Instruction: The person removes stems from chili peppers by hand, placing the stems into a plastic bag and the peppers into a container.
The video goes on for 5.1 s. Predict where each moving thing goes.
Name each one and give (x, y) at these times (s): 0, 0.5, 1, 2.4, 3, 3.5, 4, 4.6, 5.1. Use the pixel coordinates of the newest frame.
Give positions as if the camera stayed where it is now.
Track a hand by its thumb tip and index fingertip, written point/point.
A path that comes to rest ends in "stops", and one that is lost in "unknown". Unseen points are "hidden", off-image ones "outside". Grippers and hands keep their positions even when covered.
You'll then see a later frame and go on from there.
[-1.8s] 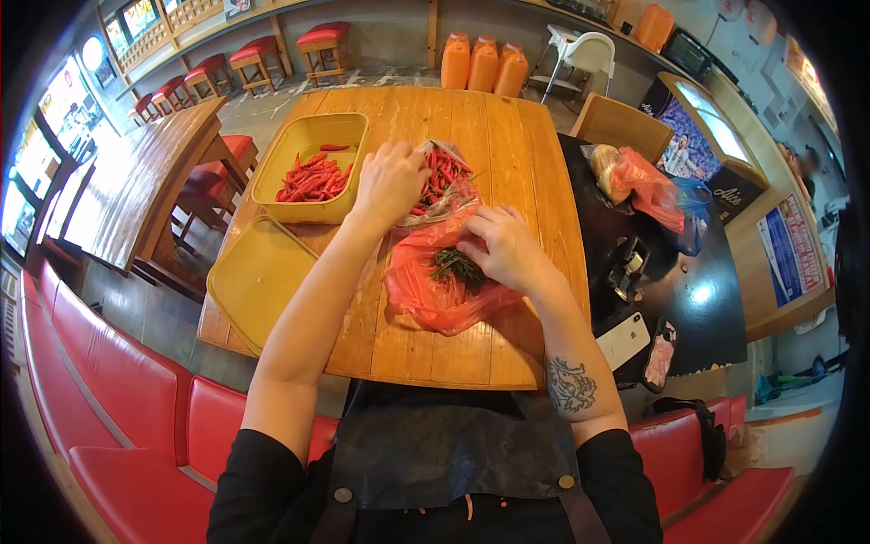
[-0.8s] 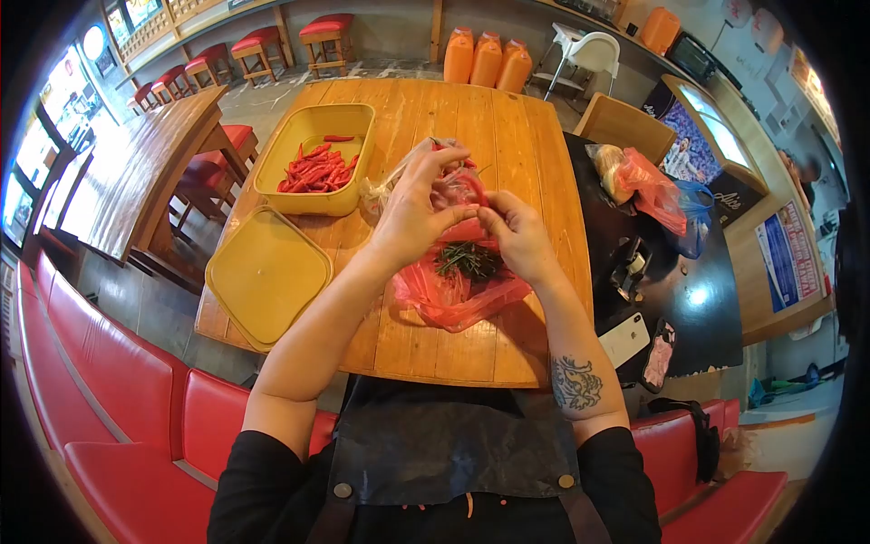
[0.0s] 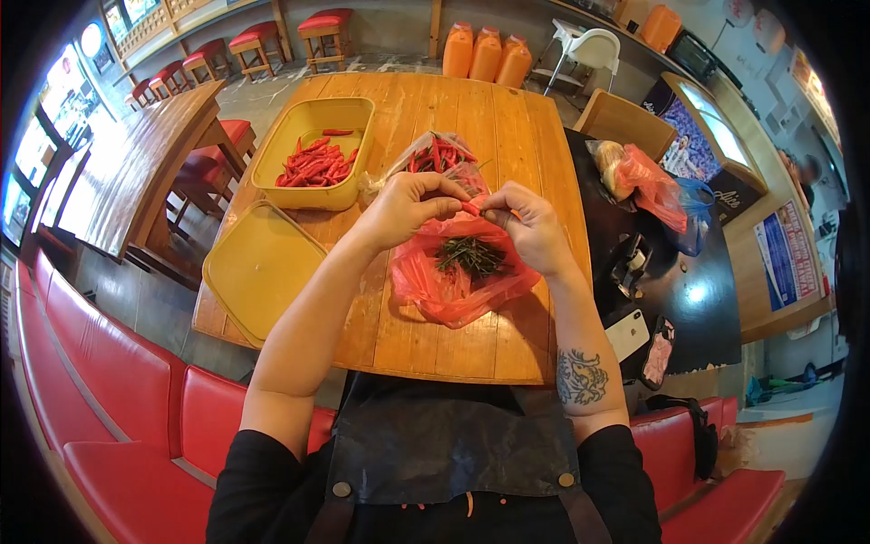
red chili pepper: (464, 205) (327, 142) hidden hidden hidden hidden hidden hidden hidden
red chili pepper: hidden hidden (405, 200) (473, 193) (456, 184) hidden hidden hidden hidden
red chili pepper: hidden hidden hidden hidden hidden hidden hidden (435, 132) (460, 185)
green chili stem: hidden hidden hidden (493, 193) (536, 169) (489, 210) hidden hidden hidden
left hand: (456, 206)/(462, 199) (337, 130)/(338, 120) (401, 204)/(403, 195) (468, 198)/(463, 191) (467, 184)/(468, 184) (381, 127)/(381, 118) (431, 169)/(443, 160) (422, 137)/(426, 125) (454, 196)/(457, 184)
right hand: (487, 215)/(483, 210) (475, 246)/(476, 241) (470, 247)/(473, 238) (491, 200)/(496, 198) (540, 172)/(538, 178) (493, 215)/(490, 208) (482, 225)/(481, 220) (484, 209)/(483, 200) (491, 201)/(501, 163)

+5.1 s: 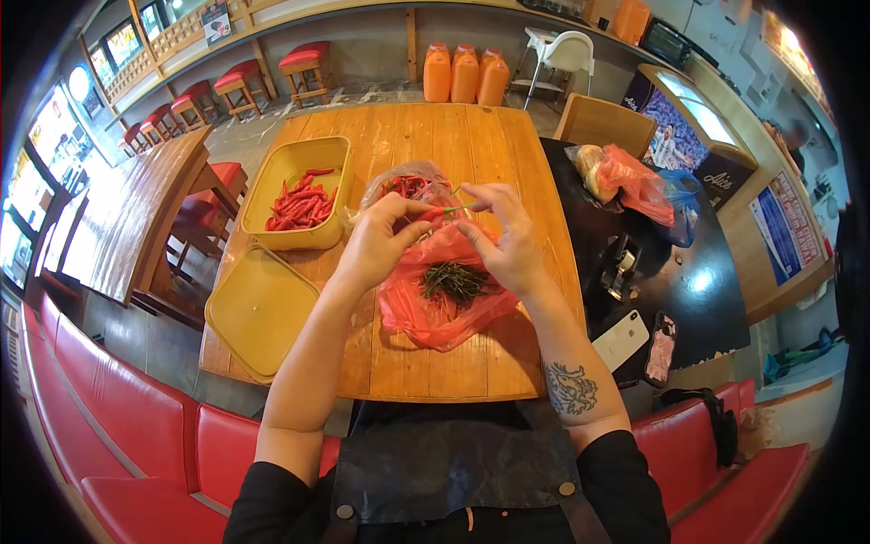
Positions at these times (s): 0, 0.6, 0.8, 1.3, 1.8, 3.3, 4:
red chili pepper: (432, 214) (442, 229) (442, 232) (437, 239) (316, 165) hidden hidden
left hand: (427, 225)/(430, 213) (436, 241)/(436, 225) (433, 242)/(435, 228) (428, 246)/(437, 235) (309, 180)/(316, 164) (432, 225)/(425, 221) (433, 243)/(438, 233)
right hand: (460, 226)/(465, 189) (464, 227)/(465, 221) (462, 231)/(465, 228) (460, 247)/(458, 243) (456, 263)/(455, 258) (448, 238)/(447, 213) (456, 240)/(455, 235)

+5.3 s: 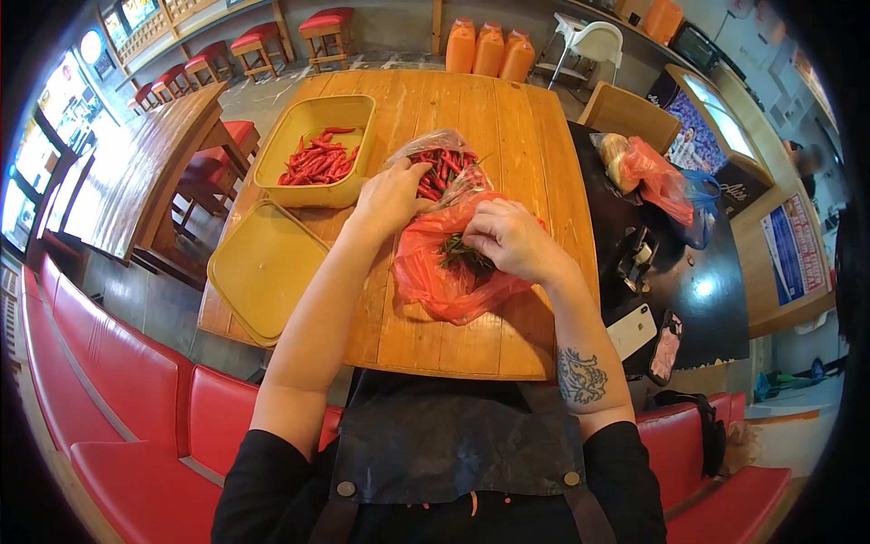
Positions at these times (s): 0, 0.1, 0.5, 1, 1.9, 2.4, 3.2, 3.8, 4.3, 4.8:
red chili pepper: hidden hidden (406, 157) (476, 180) (454, 187) (446, 187) (451, 202) stops
left hand: (426, 195)/(423, 170) (423, 196)/(420, 172) (416, 168)/(407, 157) (465, 198)/(454, 183) (467, 209)/(454, 193) (465, 193)/(463, 182) (467, 211)/(460, 199) stops
right hand: (470, 244)/(471, 239) (469, 242)/(472, 236) (472, 229)/(474, 220) (483, 199)/(482, 191) (475, 209)/(474, 199) (484, 203)/(486, 194) (482, 209)/(480, 202) stops

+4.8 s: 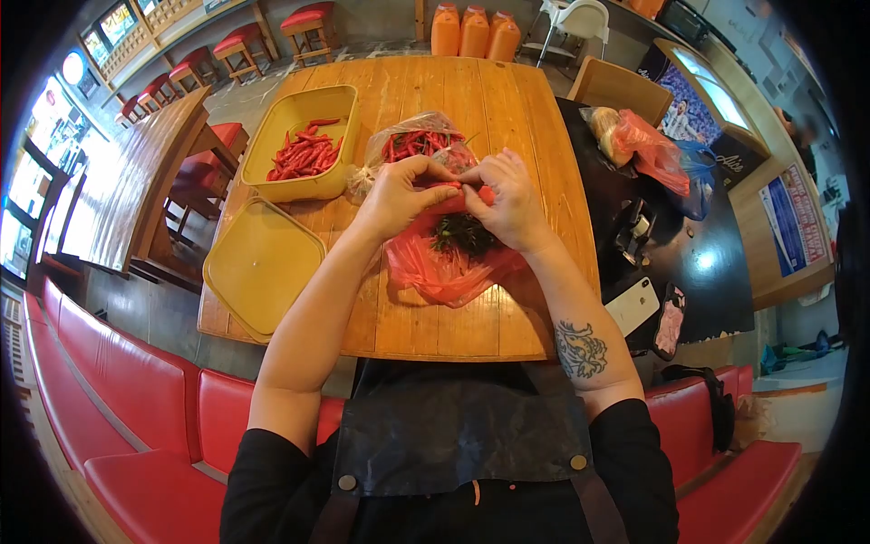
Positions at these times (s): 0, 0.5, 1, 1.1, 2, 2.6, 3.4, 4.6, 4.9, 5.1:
red chili pepper: (443, 185) (445, 188) (445, 190) (445, 190) (448, 191) (317, 131) hidden hidden hidden hidden
left hand: (453, 190)/(448, 182) (452, 195)/(448, 187) (450, 198)/(451, 190) (450, 197)/(452, 189) (450, 195)/(452, 188) (347, 129)/(348, 119) (411, 131)/(407, 130) (454, 184)/(452, 172) stops
right hand: (464, 189)/(467, 183) (465, 190)/(469, 187) (463, 192)/(460, 192) (464, 192)/(459, 191) (472, 188)/(466, 187) (484, 183)/(481, 180) (455, 227)/(456, 220) (473, 179)/(479, 169) (473, 182)/(480, 175) (473, 182)/(482, 176)

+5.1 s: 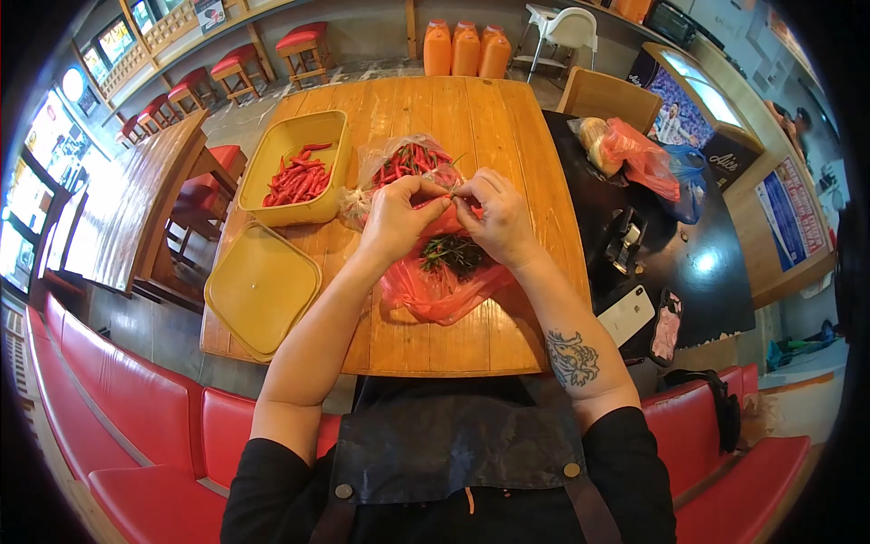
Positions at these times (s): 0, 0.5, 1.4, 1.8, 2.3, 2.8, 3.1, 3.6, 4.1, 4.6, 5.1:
red chili pepper: (432, 200) (343, 149) hidden hidden hidden hidden hidden hidden hidden hidden hidden
red chili pepper: hidden hidden (391, 164) (426, 181) (431, 197) (417, 191) hidden hidden hidden hidden hidden
red chili pepper: hidden hidden hidden hidden hidden hidden hidden hidden (377, 154) (419, 179) (433, 190)
left hand: (445, 202)/(440, 194) (357, 149)/(356, 139) (405, 176)/(397, 168) (434, 184)/(419, 176) (447, 199)/(439, 192) (429, 190)/(419, 186) (297, 154)/(299, 147) (387, 188)/(383, 169) (392, 161)/(375, 161) (427, 176)/(417, 169) (440, 195)/(434, 184)
right hand: (457, 202)/(465, 196) (468, 195)/(478, 193) (448, 207)/(450, 195) (458, 188)/(459, 173) (459, 198)/(469, 197) (468, 194)/(481, 197) (462, 216)/(468, 215) (447, 234)/(451, 228) (451, 213)/(457, 208) (456, 194)/(457, 182) (460, 196)/(469, 195)

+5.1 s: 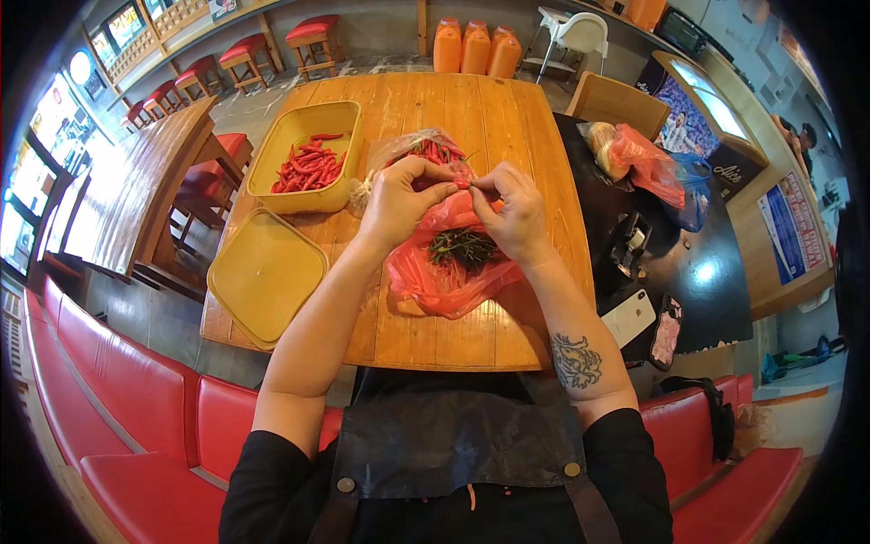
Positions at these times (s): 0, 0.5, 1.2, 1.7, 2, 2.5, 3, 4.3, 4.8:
red chili pepper: hidden hidden hidden hidden (422, 166) (453, 178) (451, 202) hidden hidden
left hand: (454, 189)/(448, 178) (466, 191)/(458, 194) (364, 146)/(362, 137) (395, 170)/(392, 162) (425, 171)/(425, 162) (454, 185)/(454, 174) (449, 204)/(456, 193) (403, 186)/(397, 168) (400, 144)/(401, 137)
right hand: (473, 191)/(483, 191) (478, 186)/(492, 190) (457, 238)/(464, 228) (463, 211)/(470, 205) (468, 189)/(473, 162) (471, 187)/(474, 180) (482, 200)/(471, 199) (459, 228)/(460, 217) (465, 207)/(467, 195)

